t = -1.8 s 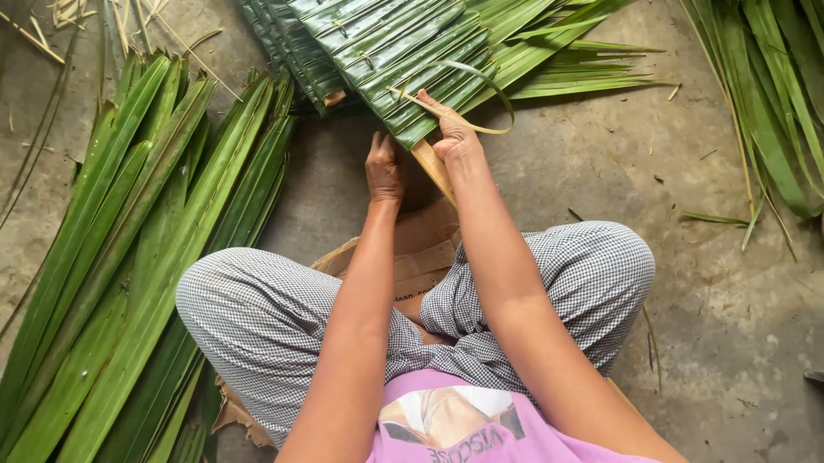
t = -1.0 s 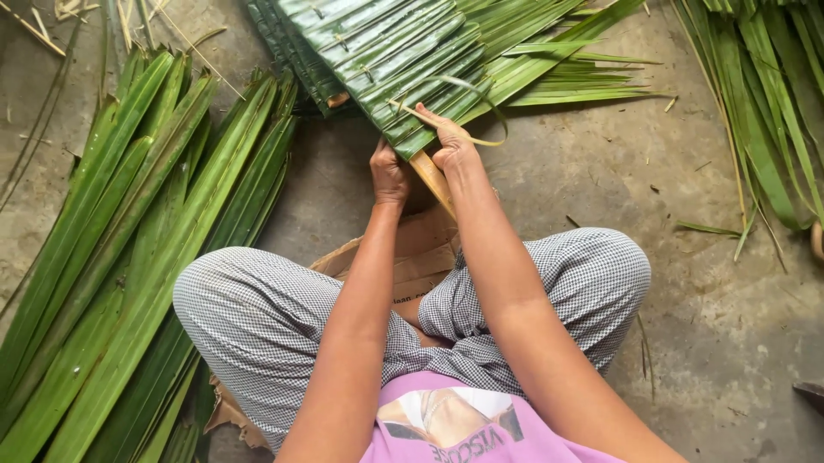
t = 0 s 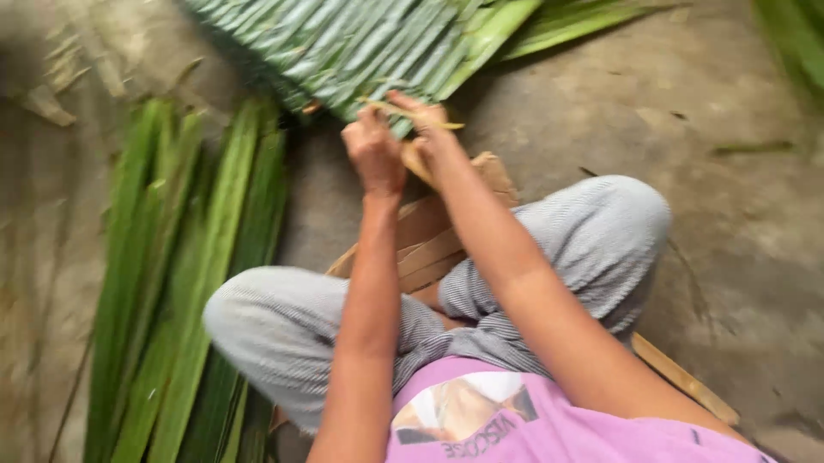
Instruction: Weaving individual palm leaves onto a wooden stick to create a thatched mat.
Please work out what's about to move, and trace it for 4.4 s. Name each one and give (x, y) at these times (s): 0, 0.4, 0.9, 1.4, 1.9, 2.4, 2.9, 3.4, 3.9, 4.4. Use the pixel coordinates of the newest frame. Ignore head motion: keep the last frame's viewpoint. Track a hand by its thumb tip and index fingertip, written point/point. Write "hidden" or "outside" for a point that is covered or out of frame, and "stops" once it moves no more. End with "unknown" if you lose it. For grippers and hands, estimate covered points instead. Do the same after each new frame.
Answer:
woven palm mat on wooden stick: (367, 51) (377, 56) (372, 50) (386, 49) (383, 55) (387, 66) (385, 66) (381, 70) (379, 63) (382, 59)
thin stitching strip: (425, 118) (393, 126) (493, 187) (439, 36) (411, 61) (416, 66) (409, 67) (405, 73) (428, 68) (467, 143)
left hand: (384, 117)/(380, 112) (445, 143)/(454, 138) (661, 232)/(666, 233) (373, 38)/(379, 23) (350, 64)/(358, 69) (346, 59)/(359, 69) (353, 104)/(352, 89) (410, 143)/(412, 144) (435, 133)/(439, 126) (476, 161)/(490, 164)
right hand: (394, 88)/(401, 99) (417, 135)/(428, 128) (407, 107)/(404, 99) (408, 105)/(407, 102) (403, 105)/(406, 106) (404, 106)/(407, 109) (399, 102)/(401, 103) (401, 104)/(407, 111) (415, 119)/(401, 107) (403, 90)/(401, 95)

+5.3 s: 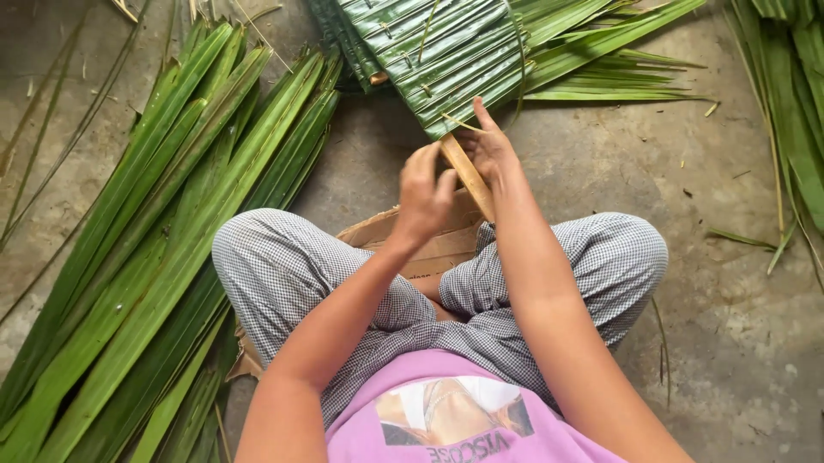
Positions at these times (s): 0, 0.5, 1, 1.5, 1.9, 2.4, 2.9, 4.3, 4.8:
woven palm mat on wooden stick: (444, 49) (461, 55) (464, 37) (441, 31) (441, 39) (439, 56) stops
long dark green palm leaf: hidden hidden hidden hidden hidden hidden hidden (193, 175) (247, 184)
left hand: (453, 174)/(439, 144) (430, 160)/(429, 153) (451, 167)/(454, 161) (460, 170)/(462, 165) (453, 170)/(453, 163) (295, 141)/(299, 133) (231, 213)/(221, 204) (163, 177)/(167, 164) (251, 167)/(261, 158)
right hand: (480, 94)/(453, 127) (464, 145)/(480, 157) (467, 114)/(484, 129) (446, 111)/(461, 126) (450, 111)/(459, 126) (476, 129)/(485, 123) (471, 131)/(478, 125) (475, 132)/(477, 128) (491, 130)/(488, 121)

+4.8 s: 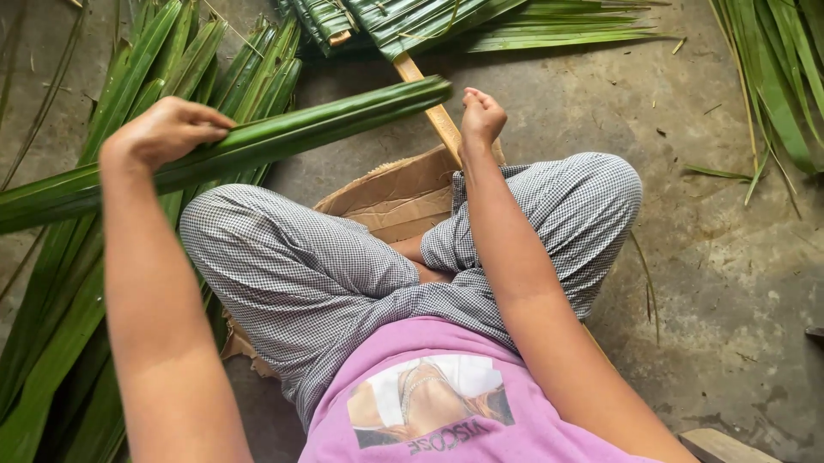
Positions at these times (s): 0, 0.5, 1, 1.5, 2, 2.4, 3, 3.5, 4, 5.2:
long dark green palm leaf: (219, 152) (275, 149) (284, 156) (217, 152) (157, 221) stops
long ribbed palm leaf: hidden hidden hidden (319, 167) (320, 173) (312, 178) (312, 177) (343, 160) (365, 150) (378, 142)
long bright green palm leaf: hidden hidden hidden hidden hidden (101, 136) (105, 136) (284, 79) (318, 135) (320, 143)
left hand: (223, 134)/(233, 127) (365, 94)/(376, 86) (388, 128)/(382, 100) (326, 131)/(319, 95) (204, 186)/(201, 171) (98, 158)/(89, 153) (102, 130)/(94, 124) (365, 35)/(378, 8) (391, 104)/(399, 80) (394, 111)/(401, 88)
right hand: (468, 99)/(465, 90) (494, 82)/(469, 74) (489, 71)/(472, 80) (475, 71)/(466, 77) (453, 84)/(461, 90) (459, 88)/(459, 88) (461, 89)/(456, 87) (465, 90)/(463, 85) (461, 86)/(466, 95) (463, 83)/(471, 97)

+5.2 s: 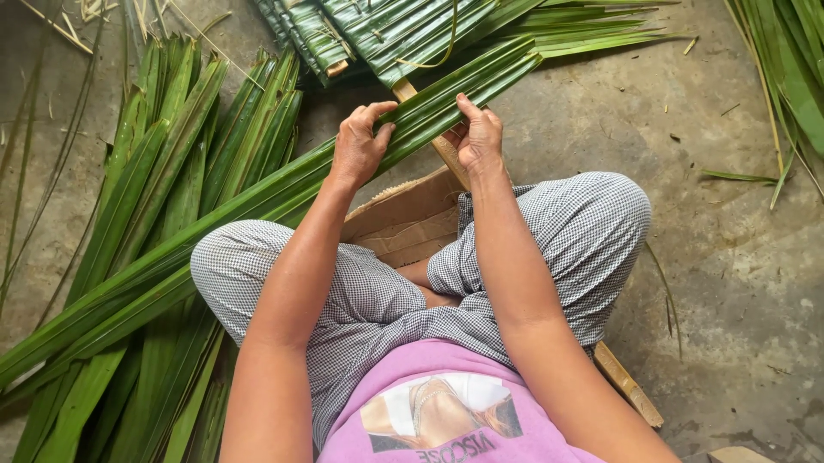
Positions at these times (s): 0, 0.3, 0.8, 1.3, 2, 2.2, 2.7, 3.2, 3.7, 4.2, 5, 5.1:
long ribbed palm leaf: (380, 161) (397, 149) (407, 123) (406, 126) (417, 116) (415, 117) (414, 117) (410, 126) (406, 130) (408, 127) (442, 96) (451, 94)
long bright green palm leaf: (322, 167) (326, 169) (327, 165) (326, 169) (336, 170) (335, 170) (335, 167) (334, 168) (332, 172) (337, 166) (434, 91) (441, 88)
left hand: (392, 130)/(397, 107) (397, 133)/(399, 108) (404, 153)/(396, 108) (397, 146)/(390, 107) (405, 143)/(398, 101) (403, 144)/(396, 103) (398, 130)/(393, 104) (389, 122)/(398, 108) (380, 122)/(382, 100) (370, 130)/(373, 133) (410, 102)/(402, 123) (409, 102)/(404, 115)
right hand: (463, 93)/(473, 105) (463, 92)/(474, 102) (487, 63)/(493, 62) (474, 69)/(480, 68) (441, 74)/(438, 80) (428, 77)/(427, 83) (426, 82)/(429, 89) (427, 84)/(430, 89) (426, 88)/(428, 93) (425, 85)/(427, 96) (414, 91)/(425, 106) (410, 90)/(424, 108)

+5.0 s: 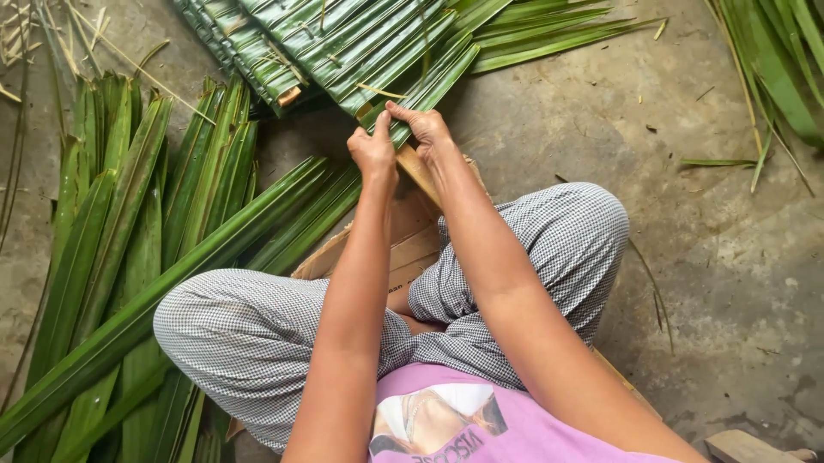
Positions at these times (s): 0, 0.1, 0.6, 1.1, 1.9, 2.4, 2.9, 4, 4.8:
long ribbed palm leaf: (418, 105) (428, 102) (436, 95) (440, 89) (448, 90) (452, 89) (451, 101) (455, 103) (448, 106)
long bright green palm leaf: (409, 100) (417, 97) (428, 82) (431, 76) (438, 72) (442, 74) (440, 87) (445, 87) (437, 93)
left hand: (386, 115)/(380, 137) (385, 114)/(381, 127) (397, 99)/(391, 106) (396, 100)/(391, 106) (387, 118)/(386, 117) (392, 124)/(390, 122) (395, 125)/(387, 124) (395, 135)/(391, 133) (383, 127)/(389, 127)
right hand: (388, 103)/(402, 115) (385, 103)/(401, 118) (420, 110)/(392, 157) (422, 133)/(400, 155) (576, 10)/outside (518, 34)/(540, 32) (475, 67)/(481, 63) (512, 61)/(486, 61) (467, 61)/(469, 62)

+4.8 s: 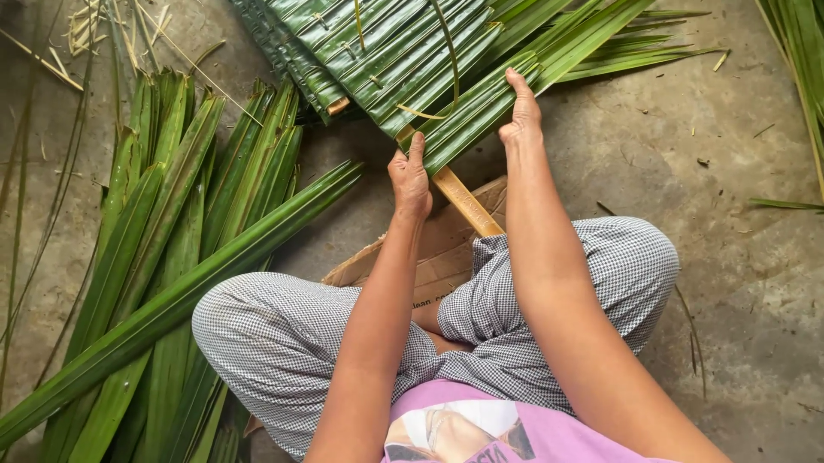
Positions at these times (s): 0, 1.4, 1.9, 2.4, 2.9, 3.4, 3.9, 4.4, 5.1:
woven palm mat on wooden stick: (402, 54) (402, 54) (402, 54) (402, 54) (415, 56) (418, 58) (416, 57) (411, 58) (419, 50)
long ribbed palm leaf: (483, 118) (467, 110) (462, 108) (462, 110) (464, 99) (462, 103) (459, 103) (464, 89) (464, 92)
long bright green palm leaf: (472, 104) (458, 98) (453, 95) (452, 100) (455, 86) (454, 90) (450, 89) (454, 76) (455, 78)
left hand: (417, 137)/(423, 137) (391, 132)/(412, 126) (385, 138)/(414, 126) (368, 138)/(401, 128) (386, 113)/(402, 133) (394, 118)/(394, 145) (394, 119)/(401, 126) (388, 115)/(392, 125) (349, 25)/(342, 19)
right hand: (506, 72)/(507, 72) (487, 64)/(493, 73) (489, 55)/(500, 57) (483, 67)/(494, 82) (488, 42)/(498, 68) (487, 45)/(496, 78) (477, 41)/(486, 75) (408, 91)/(427, 107) (412, 101)/(413, 107)

